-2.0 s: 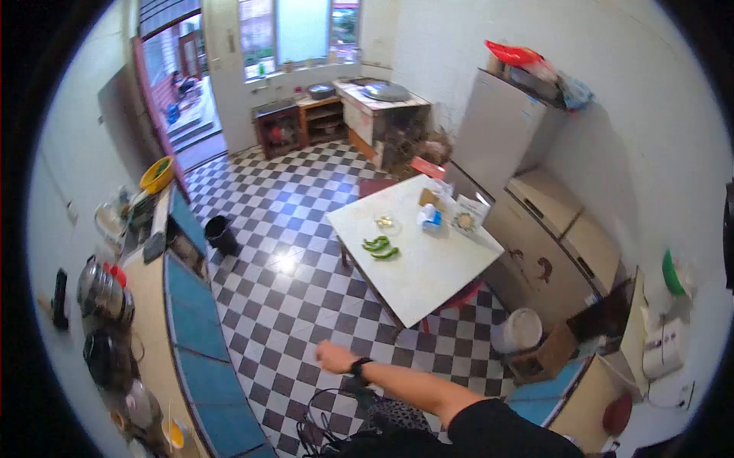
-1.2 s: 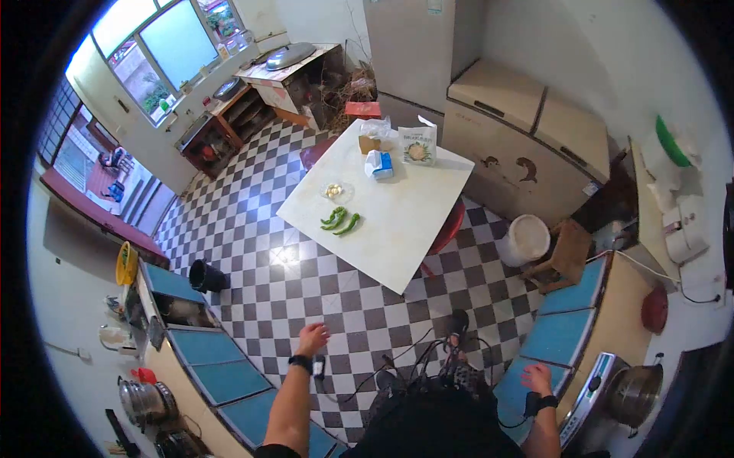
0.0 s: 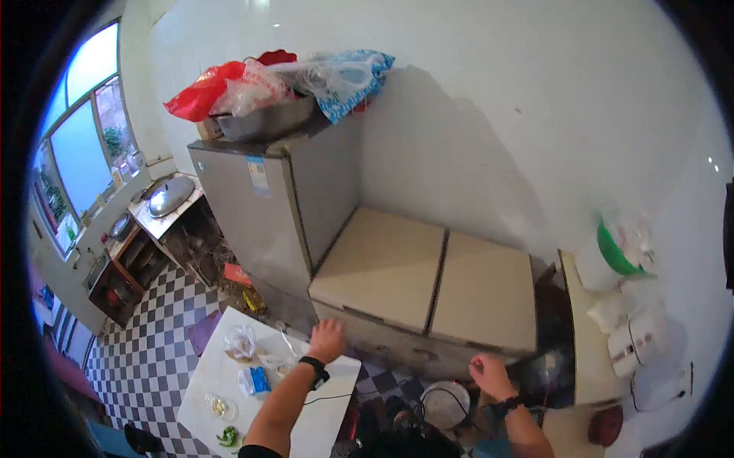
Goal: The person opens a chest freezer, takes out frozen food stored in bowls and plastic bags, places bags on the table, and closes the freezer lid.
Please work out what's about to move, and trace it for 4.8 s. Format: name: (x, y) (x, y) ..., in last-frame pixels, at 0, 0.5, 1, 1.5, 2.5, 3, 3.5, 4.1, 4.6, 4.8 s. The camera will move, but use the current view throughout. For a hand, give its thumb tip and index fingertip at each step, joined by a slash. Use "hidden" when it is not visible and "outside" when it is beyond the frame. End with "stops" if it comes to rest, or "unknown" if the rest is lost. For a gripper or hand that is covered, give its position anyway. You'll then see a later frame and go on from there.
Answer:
left hand: (342, 343)/(342, 325) (369, 308)/(374, 292) (367, 304)/(374, 288) (371, 309)/(382, 295) (364, 303)/(375, 290) (374, 301)/(384, 290) (372, 303)/(381, 294) stops
right hand: (471, 368)/(473, 363) (455, 321)/(456, 314) (435, 312)/(434, 303) (429, 322)/(428, 310) (428, 328)/(426, 309) (419, 316)/(419, 290) (417, 317)/(422, 291) (421, 329)/(432, 306) (394, 318)/(397, 294) (384, 317)/(384, 292)

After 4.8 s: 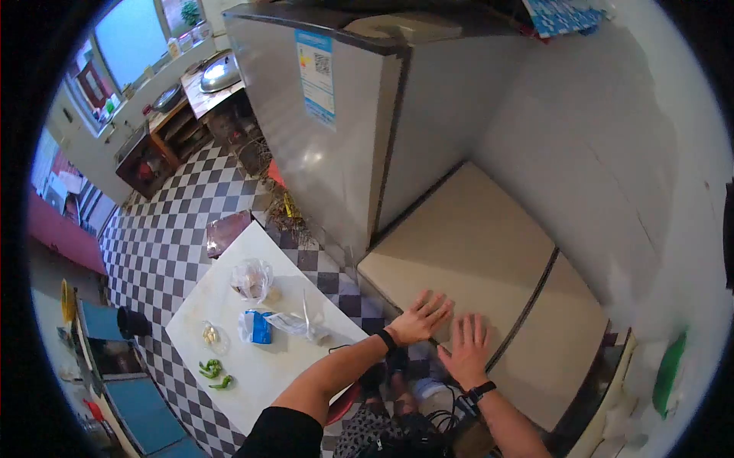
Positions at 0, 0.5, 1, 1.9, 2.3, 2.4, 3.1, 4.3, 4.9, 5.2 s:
beige chest freezer lid: (461, 254) (461, 254) (461, 254) (455, 250) (484, 258) (484, 256) (519, 212) (560, 162) (564, 163) (565, 158)
left hand: (434, 327)/(450, 311) (433, 329)/(448, 312) (414, 329)/(428, 311) (415, 298)/(412, 300) (465, 302)/(459, 299) (466, 300)/(461, 299) (579, 247)/(575, 241) (605, 155)/(625, 129) (604, 155)/(628, 132) (575, 160)/(598, 139)
right hand: (441, 349)/(459, 320) (432, 343)/(448, 314) (465, 369)/(475, 349) (533, 403)/(549, 397) (533, 403)/(549, 396) (532, 403)/(549, 396) (532, 401)/(548, 393) (582, 296)/(595, 280) (635, 229)/(661, 225) (633, 200)/(657, 195)

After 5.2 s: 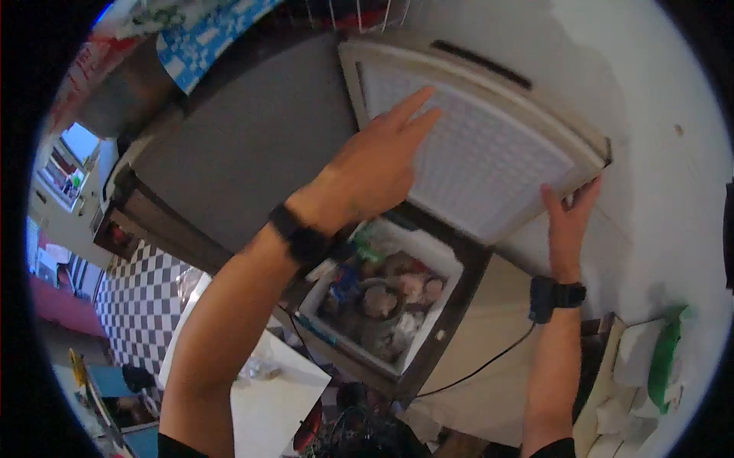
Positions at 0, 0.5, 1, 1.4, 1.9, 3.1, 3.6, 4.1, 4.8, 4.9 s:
left hand: (398, 170)/(435, 123) (295, 354)/(302, 333) (305, 344)/(311, 325) (305, 345)/(311, 326) (304, 342)/(310, 323) stops
right hand: (546, 187)/(594, 167) (530, 205)/(567, 185) (419, 346)/(422, 329) (419, 349)/(420, 343) (409, 282)/(422, 263) (419, 246)/(425, 228) (412, 248)/(421, 229) (357, 315)/(368, 312) (386, 312)/(390, 311) (390, 308)/(394, 308)

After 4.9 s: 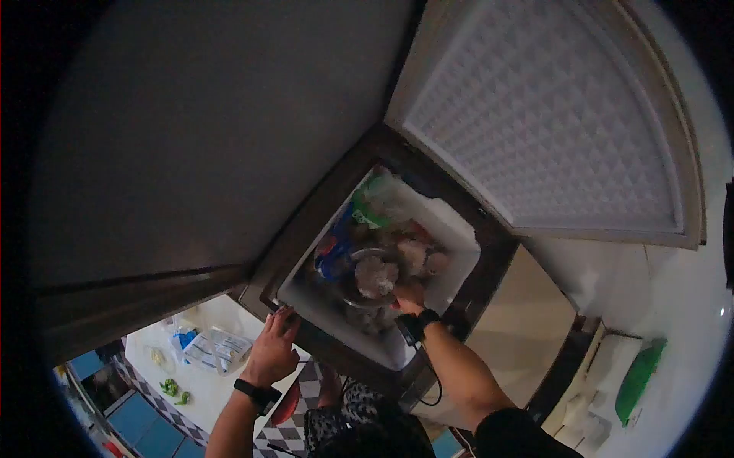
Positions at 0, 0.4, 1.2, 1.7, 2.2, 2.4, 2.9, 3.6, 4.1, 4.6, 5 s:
metal bowl of frozen meat: (372, 278) (382, 282) (402, 269) (394, 297) (402, 279) (410, 265) (415, 272) (410, 261) (412, 268) (431, 249) (431, 251)
right hand: (387, 288)/(390, 286) (401, 289)/(401, 285) (430, 283)/(429, 276) (429, 301)/(432, 296) (428, 297)/(431, 285) (437, 289)/(438, 276) (448, 282)/(447, 280) (451, 295)/(447, 279) (445, 287)/(446, 280) (450, 291)/(451, 279) (443, 288)/(445, 283)

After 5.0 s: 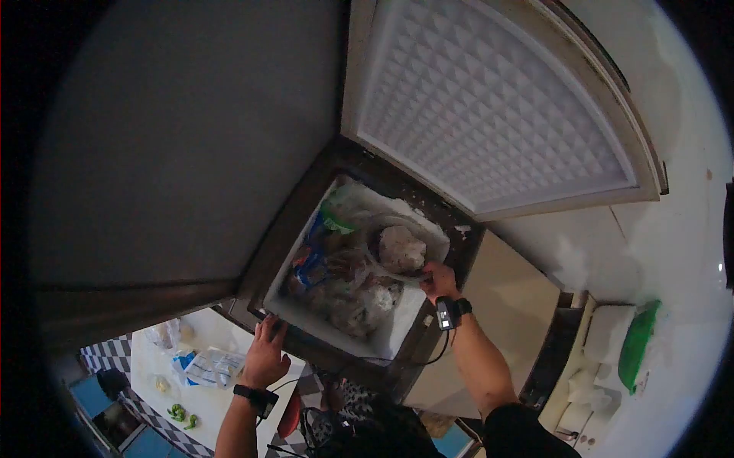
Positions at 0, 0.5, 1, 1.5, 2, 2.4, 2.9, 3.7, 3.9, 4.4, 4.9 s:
metal bowl of frozen meat: (400, 248) (390, 245) (404, 251) (408, 244) (369, 269) (346, 266) stops
blue and clear frozen food bag: (309, 262) (309, 262) (309, 262) (309, 262) (309, 262) (307, 252) (363, 276) (356, 263) (368, 262) (543, 299) (541, 358)
left hand: (284, 358)/(284, 326) (284, 358)/(284, 326) (284, 357)/(284, 326) (285, 356)/(284, 325) (285, 354)/(284, 322) (284, 354)/(283, 324) (283, 358)/(280, 330) (263, 338)/(254, 332) (269, 336)/(256, 331) (272, 332)/(260, 318) (269, 330)/(259, 320)
right hand: (417, 281)/(418, 277) (415, 277)/(413, 269) (416, 280)/(417, 279) (422, 271)/(422, 272) (384, 266)/(388, 251) (292, 270)/(305, 255) (403, 270)/(396, 252) (359, 277)/(350, 243) (368, 282)/(371, 258) (588, 339)/(595, 320) (562, 379)/(563, 374)

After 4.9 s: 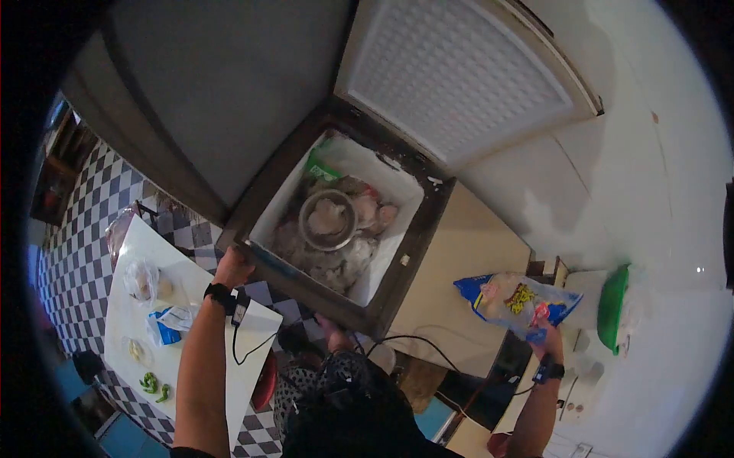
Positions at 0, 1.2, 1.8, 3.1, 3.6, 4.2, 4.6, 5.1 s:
metal bowl of frozen meat: (328, 220) (331, 222) (475, 238) (479, 248) stops
blue and clear frozen food bag: (518, 302) hidden (486, 306) stops
small plastic-wrapped piece of frozen meat: hidden hidden hidden hidden (294, 232) (317, 231) (505, 229) (477, 235)
right hand: (542, 318)/(542, 314) (353, 231)/(355, 227) (487, 268)/(486, 267) (295, 232)/(289, 220) (276, 228)/(279, 213) (322, 230)/(313, 209) (496, 243)/(514, 224) (470, 255)/(490, 227)

